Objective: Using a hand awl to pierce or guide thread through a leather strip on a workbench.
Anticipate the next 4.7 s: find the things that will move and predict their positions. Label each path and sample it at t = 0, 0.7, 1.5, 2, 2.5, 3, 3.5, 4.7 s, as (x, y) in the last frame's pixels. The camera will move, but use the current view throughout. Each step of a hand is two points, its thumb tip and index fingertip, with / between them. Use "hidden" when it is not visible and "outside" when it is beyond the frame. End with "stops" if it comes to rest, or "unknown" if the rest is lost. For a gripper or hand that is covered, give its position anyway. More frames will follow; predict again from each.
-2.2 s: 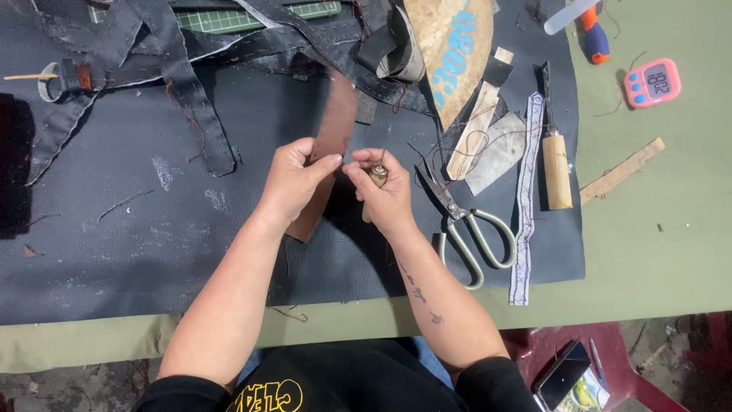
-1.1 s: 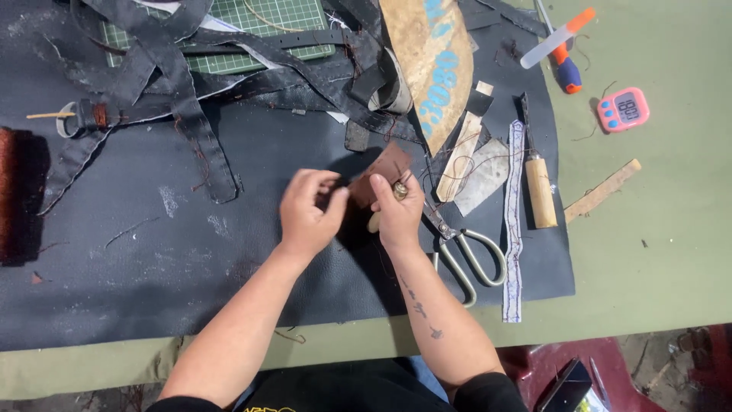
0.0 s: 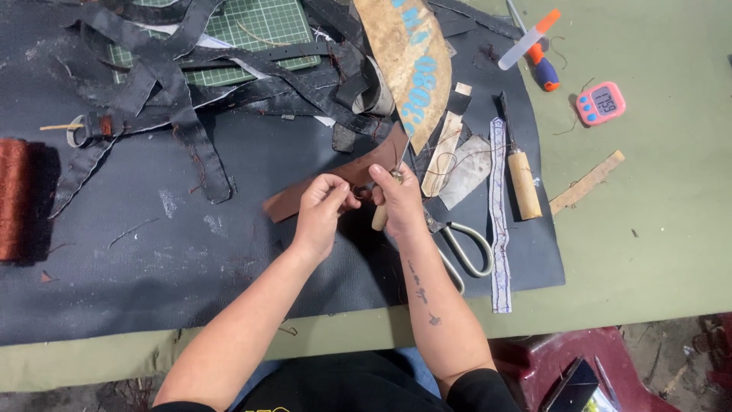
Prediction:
brown leather strip: (341, 175) (341, 172) (355, 165) (355, 164) (341, 169) (327, 164) (324, 168) (320, 180)
wooden-handled awl: (391, 185) (380, 196) (405, 186) (398, 190) (389, 196) (381, 197) stops
long brown thread: (357, 190) (350, 190) (271, 202) (230, 201) (115, 189) stops
left hand: (348, 184)/(350, 190) (348, 188)/(351, 184) (208, 232)/(227, 239) (66, 199)/(70, 183) (362, 218)/(361, 208) (329, 189)/(327, 182) (328, 184)/(320, 182) (274, 164)/(274, 164)
right hand: (372, 166)/(381, 170) (361, 175)/(367, 179) (395, 159)/(402, 163) (397, 154)/(401, 159) (383, 161)/(391, 171) (369, 169)/(372, 174) (364, 175)/(365, 176) (367, 173)/(363, 182)

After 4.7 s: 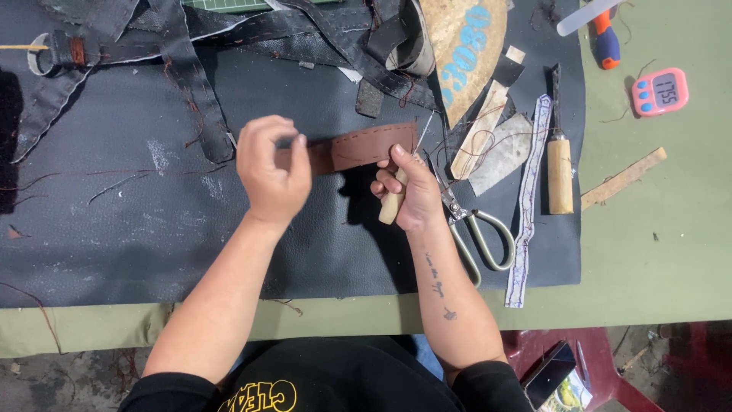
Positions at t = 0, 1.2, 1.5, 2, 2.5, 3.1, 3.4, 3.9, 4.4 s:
brown leather strip: (340, 151) (341, 151) (309, 129) (309, 134) (310, 136) (320, 140) (328, 144) (336, 151) (339, 156)
wooden-handled awl: (403, 177) (395, 178) (381, 178) (339, 191) (342, 188) stops
left hand: (294, 133)/(295, 134) (332, 161)/(331, 165) (307, 135)/(307, 142) (303, 143)/(309, 149) (303, 141)/(308, 154) (313, 145)/(319, 153) (317, 147)/(327, 145) (327, 148)/(329, 148) (329, 157)/(327, 163)
right hand: (396, 149)/(389, 159) (379, 153)/(385, 157) (364, 165)/(370, 145) (333, 195)/(323, 178) (334, 192)/(326, 170) (341, 188)/(332, 164) (341, 185)/(332, 163) (338, 185)/(332, 164) (338, 188)/(331, 174)

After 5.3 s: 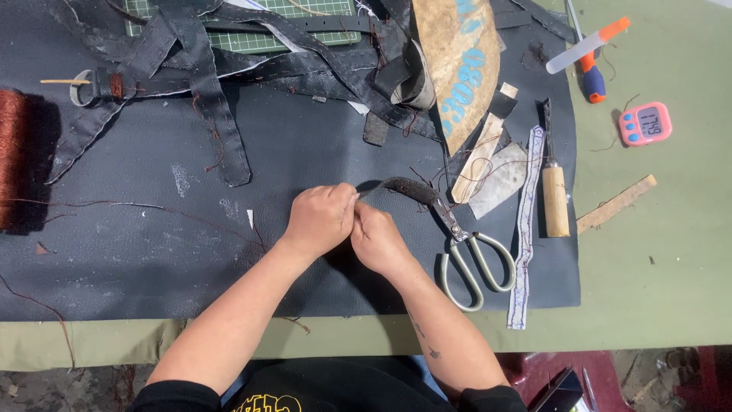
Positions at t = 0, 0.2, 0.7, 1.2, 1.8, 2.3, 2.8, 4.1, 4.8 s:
brown leather strip: (359, 188) (360, 183) (355, 171) (351, 180) (343, 178) (359, 168) (355, 168) (371, 178) (375, 184)
wooden-handled awl: (359, 206) (358, 201) (365, 195) (362, 197) (356, 202) (374, 201) (371, 199) (367, 207) (370, 208)
long brown thread: (151, 206) (151, 206) (151, 206) (151, 206) (158, 204) (290, 180) hidden (207, 175) (207, 175)
left hand: (351, 197)/(347, 200) (349, 190)/(350, 186) (351, 185)/(350, 188) (344, 181)/(349, 175) (334, 172)/(338, 177) (230, 196)/(242, 186) unknown
right hand: (358, 216)/(344, 214) (358, 206)/(345, 210) (365, 191)/(351, 202) (361, 195)/(344, 193) (353, 203)/(343, 183) (371, 189)/(360, 174) (367, 187)/(359, 175) (370, 204)/(360, 189) (371, 207)/(364, 194)

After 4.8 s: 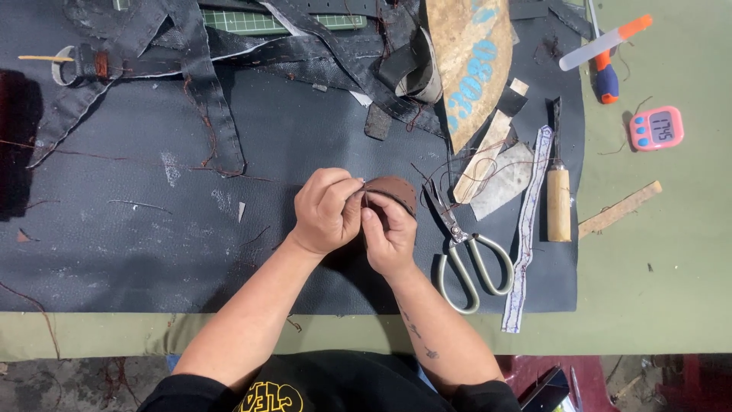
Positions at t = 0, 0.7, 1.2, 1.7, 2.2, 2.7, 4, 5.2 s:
brown leather strip: (375, 184) (369, 179) (357, 161) (354, 167) (352, 167) (351, 162) (359, 161) (365, 171)
wooden-handled awl: (368, 208) (364, 205) (362, 191) (368, 212) stops
long brown thread: (194, 167) (194, 167) (194, 167) (194, 167) (194, 167) (194, 167) (194, 167) (355, 174)
left hand: (357, 189)/(361, 182) (345, 171)/(355, 178) (343, 160)/(344, 176) (342, 158)/(345, 169) (346, 159)/(353, 169) (342, 155)/(351, 164) (349, 158)/(358, 167) (349, 159)/(352, 166)
right hand: (369, 207)/(363, 193) (363, 201)/(355, 183) (366, 197)/(359, 171) (361, 202)/(353, 176) (364, 195)/(363, 188) (363, 196)/(358, 196) (365, 193)/(357, 195) (365, 187)/(358, 191)

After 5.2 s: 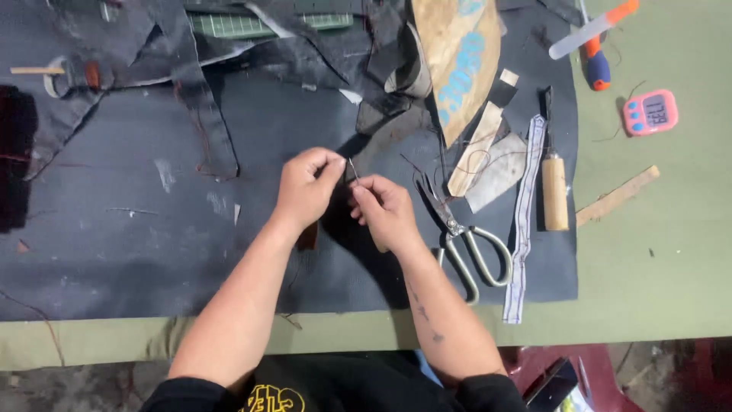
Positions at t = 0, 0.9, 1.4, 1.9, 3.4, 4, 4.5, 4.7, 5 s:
brown leather strip: (357, 160) (345, 152) (322, 126) (324, 138) (327, 175) stops
wooden-handled awl: (364, 197) (552, 233) (542, 243) (534, 251) (419, 261) stops
long brown thread: (347, 164) (449, 158) (464, 190) (475, 213) (629, 308) stops
left hand: (340, 149)/(344, 156) (328, 144)/(333, 153) (303, 129)/(312, 142) (319, 150)/(324, 148) unknown
right hand: (358, 177)/(351, 182) (586, 188)/(574, 182) unknown

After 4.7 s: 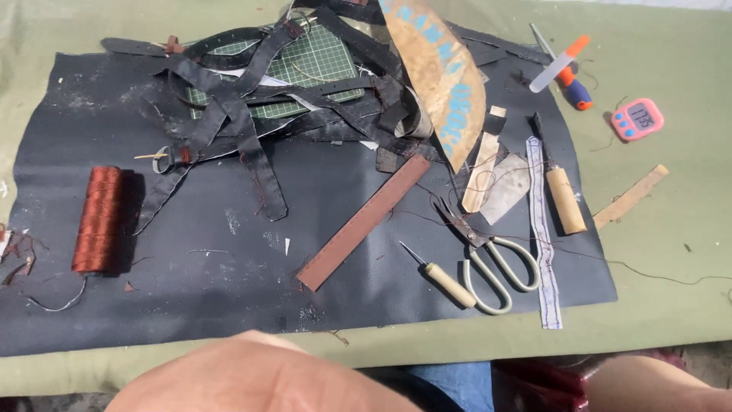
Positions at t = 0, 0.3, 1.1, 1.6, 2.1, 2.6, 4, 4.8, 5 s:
brown leather strip: (363, 222) (363, 222) (381, 215) (304, 183) (349, 199) (376, 213) (345, 214) stops
wooden-handled awl: (441, 278) (441, 278) (444, 272) (487, 256) (419, 228) (446, 229) (380, 236) (373, 239) (373, 237)
long brown thread: (555, 248) (555, 248) (555, 248) (528, 219) (555, 244) stops

